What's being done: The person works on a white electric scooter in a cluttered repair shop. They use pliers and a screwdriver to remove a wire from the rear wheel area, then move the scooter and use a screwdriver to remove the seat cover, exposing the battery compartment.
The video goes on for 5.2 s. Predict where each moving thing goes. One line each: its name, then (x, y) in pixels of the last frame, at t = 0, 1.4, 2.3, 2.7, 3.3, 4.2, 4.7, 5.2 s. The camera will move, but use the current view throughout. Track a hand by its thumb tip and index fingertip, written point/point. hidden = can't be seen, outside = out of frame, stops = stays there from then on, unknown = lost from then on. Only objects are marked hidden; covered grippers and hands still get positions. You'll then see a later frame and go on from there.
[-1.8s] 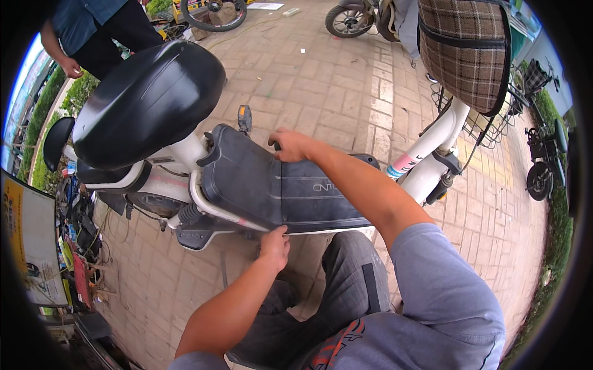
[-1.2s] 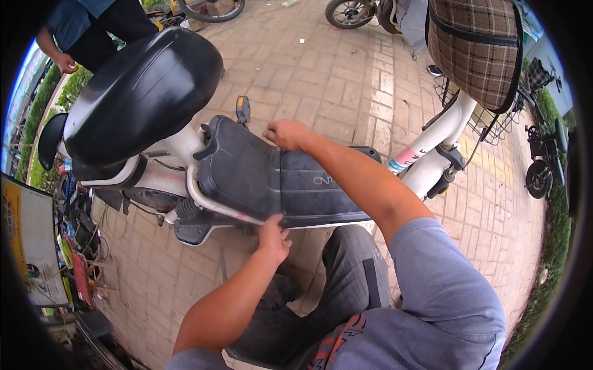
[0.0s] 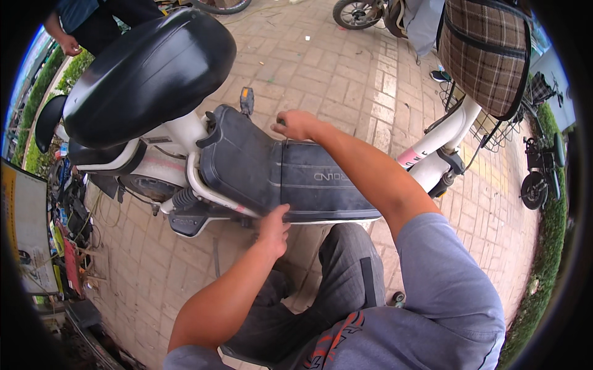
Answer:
green-handled screwdriver: (282, 124) (290, 125) (295, 195) (277, 204) (274, 196) (275, 202) stops
left hand: (290, 205)/(280, 209) (290, 203)/(279, 210) (277, 205)/(281, 213) (271, 202)/(280, 212) (270, 209)/(272, 216) stops
right hand: (278, 131)/(278, 124) (288, 131)/(285, 120) (293, 206)/(287, 190) (276, 206)/(270, 194) (280, 205)/(271, 194) (278, 207)/(272, 197) (282, 211)/(269, 200) (277, 208)/(270, 198)

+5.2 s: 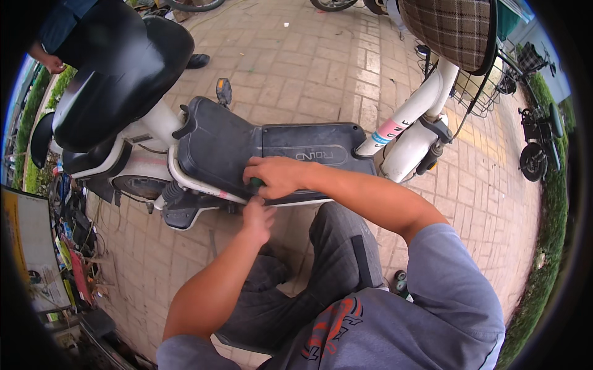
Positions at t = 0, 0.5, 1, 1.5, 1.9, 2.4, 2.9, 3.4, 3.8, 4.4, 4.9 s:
green-handled screwdriver: (256, 184) (253, 184) (263, 169) (305, 168) (393, 172) (374, 173) (396, 165) (354, 106) (353, 112) (355, 117) (358, 116)
left hand: (258, 193)/(265, 198) (258, 190)/(266, 197) (261, 193)/(265, 193) (269, 192)/(265, 186) (269, 188)/(266, 185) (263, 187)/(257, 182) (264, 178)/(257, 177) (263, 187)/(256, 185) stops
right hand: (257, 191)/(251, 182) (256, 191)/(250, 183) (261, 173)/(257, 164) (303, 155)/(301, 157) (389, 169)/(392, 163) (372, 178)/(370, 163) (391, 163)/(391, 157) (354, 109)/(356, 96) (352, 109)/(354, 107) (350, 113)/(352, 112) (355, 112)/(357, 112)

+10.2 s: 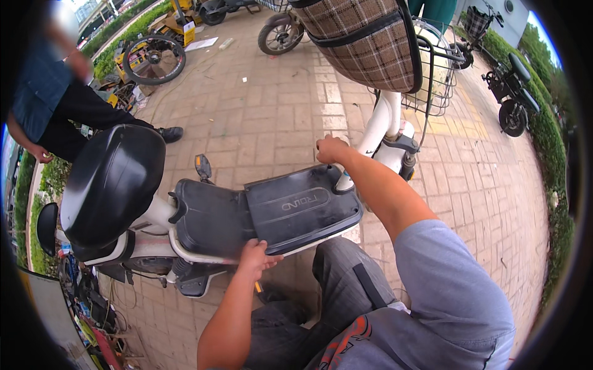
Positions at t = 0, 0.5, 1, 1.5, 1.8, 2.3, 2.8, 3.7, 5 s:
green-handled screwdriver: (322, 154) (317, 142) (365, 224) (364, 220) (365, 222) (368, 219) (359, 220) (475, 286) (435, 309)
flat black footboard cover with logo: (302, 206) (302, 206) (303, 207) (302, 204) (301, 204) (303, 201) (289, 185) (436, 230) (419, 250)
left hand: (265, 239)/(267, 240) (263, 231)/(266, 234) (255, 217)/(258, 226) (250, 215)/(252, 228) (249, 217)/(251, 229) (249, 218)/(252, 230) (223, 198)/(226, 211) (388, 228)/(379, 239) (397, 235)/(379, 228)
right hand: (323, 152)/(325, 147) (313, 144)/(320, 137) (358, 207)/(358, 209) (354, 205)/(356, 209) (355, 207)/(354, 208) (359, 205)/(358, 205) (349, 204)/(346, 206) (476, 270)/(469, 265) (439, 289)/(436, 288)

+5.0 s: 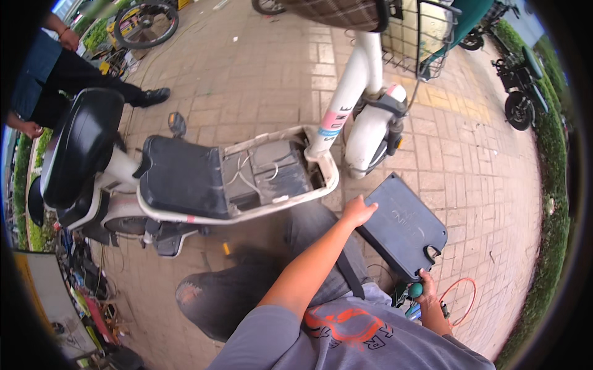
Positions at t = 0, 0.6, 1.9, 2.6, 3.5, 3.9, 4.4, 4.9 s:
green-handled screwdriver: (414, 291) (394, 278) (383, 269) (427, 223) (444, 181) (422, 164) (414, 165) (375, 231)
flat black footboard cover with logo: (400, 225) (381, 225) (364, 221) (371, 228) stops
curved black plastic cover panel: (183, 178) (183, 178) (177, 187) (334, 188) (394, 195) (375, 185) (365, 185) (366, 188)
left hand: (377, 205)/(358, 196) (305, 168)/(302, 157) (155, 193)/(151, 193) (314, 226)/(307, 206) (368, 228)/(358, 212) (286, 256)/(280, 238) (282, 258)/(275, 240) (283, 260)/(276, 239)
right hand: (421, 270)/(417, 269) (396, 259)/(396, 256) (378, 251)/(381, 251) (421, 200)/(425, 180) (420, 185)/(419, 182) (401, 170)/(396, 169) (389, 169)/(385, 166) (379, 212)/(378, 215)

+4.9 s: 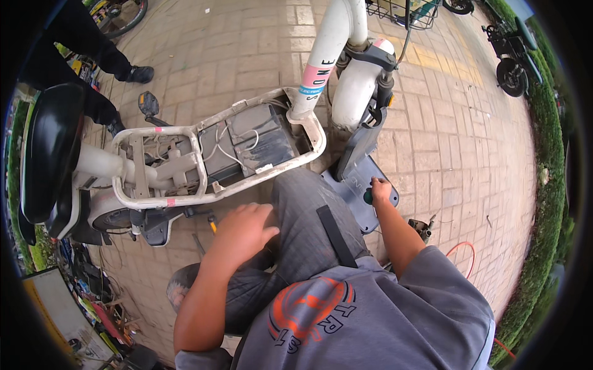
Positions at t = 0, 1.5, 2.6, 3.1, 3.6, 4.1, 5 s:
left hand: (274, 232)/(266, 209) (267, 204)/(262, 197) outside outside outside outside outside
right hand: (373, 177)/(372, 180) (348, 184)/(349, 190) (150, 214)/(161, 201) (86, 272)/(91, 268) (110, 358)/(112, 354) outside outside

